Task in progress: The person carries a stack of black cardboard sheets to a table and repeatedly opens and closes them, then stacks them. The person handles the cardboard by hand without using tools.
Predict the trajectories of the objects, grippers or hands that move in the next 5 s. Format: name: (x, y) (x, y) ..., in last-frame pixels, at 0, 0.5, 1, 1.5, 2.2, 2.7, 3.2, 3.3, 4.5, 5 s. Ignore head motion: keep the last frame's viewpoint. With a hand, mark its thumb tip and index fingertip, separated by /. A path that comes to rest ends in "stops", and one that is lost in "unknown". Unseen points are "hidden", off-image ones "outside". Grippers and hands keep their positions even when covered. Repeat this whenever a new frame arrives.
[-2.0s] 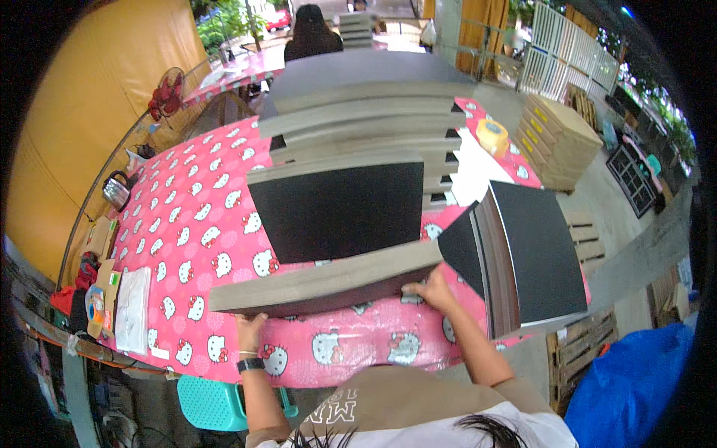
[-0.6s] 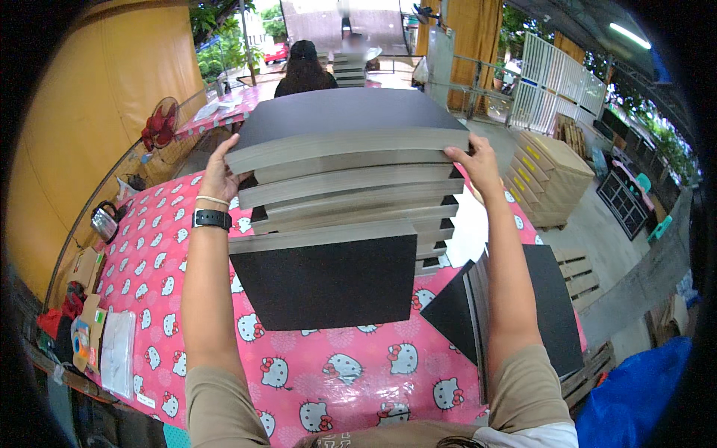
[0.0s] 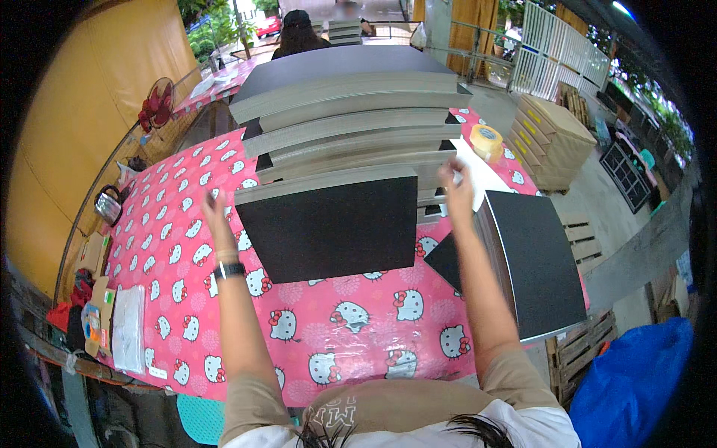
bundle of black cardboard sheets: (330, 226) (335, 241) (335, 279) (350, 271) stops
left hand: (230, 184)/(218, 181) (269, 263)/(252, 243) (255, 301)/(237, 280) (333, 254)/(312, 224) (338, 256)/(316, 249) (339, 256)/(316, 250) (336, 253)/(316, 250) stops
right hand: (446, 167)/(457, 158) (407, 240)/(418, 220) (416, 273)/(421, 250) (427, 265)/(430, 242) (436, 281)/(452, 247) (441, 278)/(448, 245) (442, 274)/(447, 241) (442, 275)/(446, 242) (444, 275)/(448, 247) (447, 270)/(443, 241)

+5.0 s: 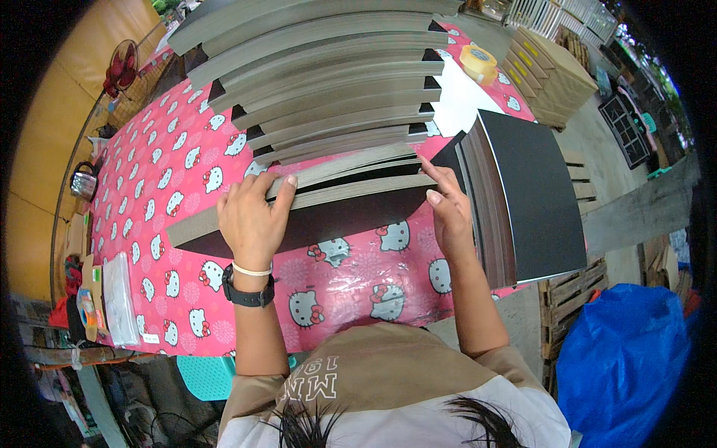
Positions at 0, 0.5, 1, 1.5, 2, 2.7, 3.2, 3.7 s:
bundle of black cardboard sheets: (311, 202) (312, 201) (311, 202) (311, 202) (311, 203) (309, 202) (308, 201) (288, 211)
left hand: (291, 181)/(273, 181) (291, 180)/(273, 180) (290, 180)/(273, 182) (289, 179)/(272, 182) (289, 178)/(272, 183) (287, 178)/(272, 184) (288, 178)/(273, 185) (220, 251)/(184, 222)
right hand: (427, 196)/(421, 161) (428, 192)/(419, 159) (422, 196)/(420, 162) (421, 190)/(418, 152) (424, 188)/(417, 154) (421, 188)/(418, 160) (413, 190)/(413, 149) (392, 195)/(398, 164)

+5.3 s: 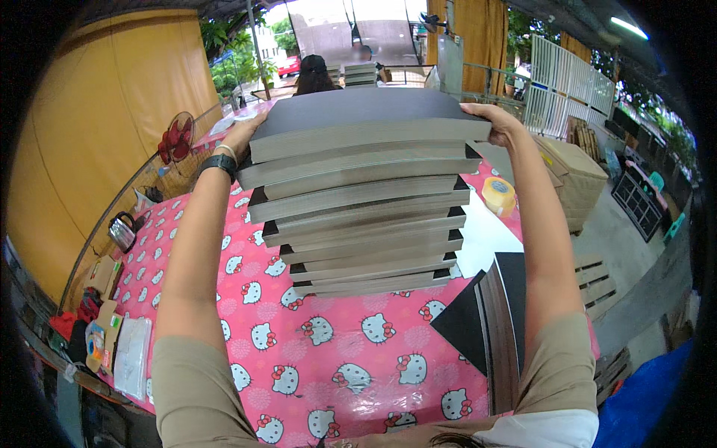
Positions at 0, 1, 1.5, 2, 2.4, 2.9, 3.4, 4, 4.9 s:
bundle of black cardboard sheets: (367, 119) (355, 116) (355, 116) (355, 116) (355, 116) (355, 116) (357, 123) (361, 111) (305, 298)
left hand: (268, 108)/(270, 114) (307, 314)/(304, 292) (300, 280)/(293, 252) (272, 220)/(267, 197) (266, 216)/(255, 185) (255, 208)/(244, 163) (258, 213)/(244, 169) (266, 191)/(236, 154) (283, 387)/(261, 328)
right hand: (462, 104)/(458, 110) (409, 367)/(403, 362) (412, 366)/(405, 360) (410, 366)/(404, 361) (409, 364)/(403, 360) (423, 313)/(422, 304) (469, 115)/(465, 125) (476, 103)/(477, 109) (400, 338)/(406, 291)

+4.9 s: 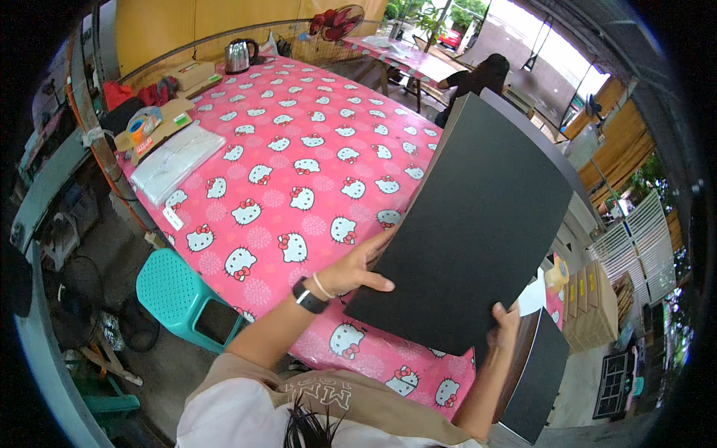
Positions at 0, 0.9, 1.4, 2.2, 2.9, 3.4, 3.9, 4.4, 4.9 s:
bundle of black cardboard sheets: (470, 230) (418, 301) (335, 207) (368, 194) (383, 189) stops
thick bundle of black cardboard sheets: (538, 375) (538, 375) (538, 375) (538, 375) (514, 377) (499, 389) (476, 389) (390, 280) (394, 271)
left hand: (391, 284)/(401, 223) (341, 303)/(333, 274) (301, 204)/(288, 214) (349, 176)/(330, 165) (540, 305)/(528, 297) (490, 318)/(480, 325) (451, 338)/(454, 321) (302, 256)/(305, 222) (324, 251)/(318, 221)
right hand: (493, 305)/(504, 278) (406, 341)/(414, 333) (359, 237)/(371, 231) (416, 345)/(417, 327) (523, 438)/(519, 438) (528, 441)/(523, 438) (514, 438)/(520, 432) (441, 335)/(459, 309) (443, 319)/(456, 304)

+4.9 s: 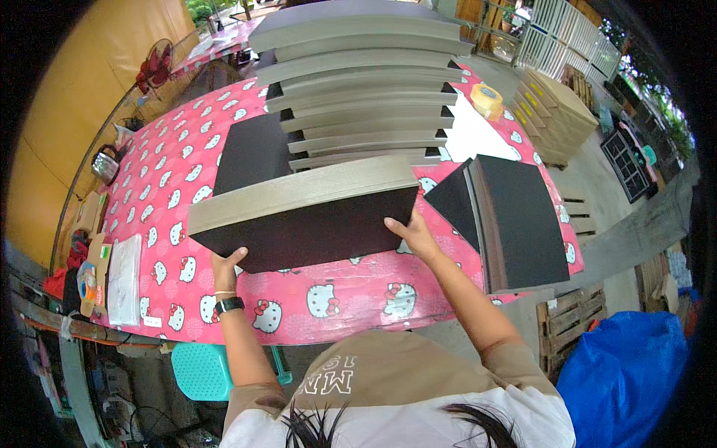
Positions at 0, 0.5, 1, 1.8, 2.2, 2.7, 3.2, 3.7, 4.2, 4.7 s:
thick bundle of black cardboard sheets: (308, 215) (325, 212) (334, 201) (337, 200) (336, 202) stops
left hand: (244, 248)/(228, 229) (270, 194)/(232, 154) (308, 205)/(277, 195) (306, 203)/(275, 193) (305, 203)/(274, 193) (306, 202)/(275, 194) (306, 202)/(275, 193) (306, 202)/(276, 194) (306, 200)/(275, 193) (302, 196)/(275, 193)
right hand: (385, 220)/(390, 197) (397, 223)/(394, 208) (422, 227)/(429, 189) (418, 234)/(427, 190) (420, 234)/(428, 196) (422, 223)/(423, 184) (419, 230)/(426, 189) (421, 230)/(427, 184) (421, 230)/(424, 193) (424, 216)/(420, 182)

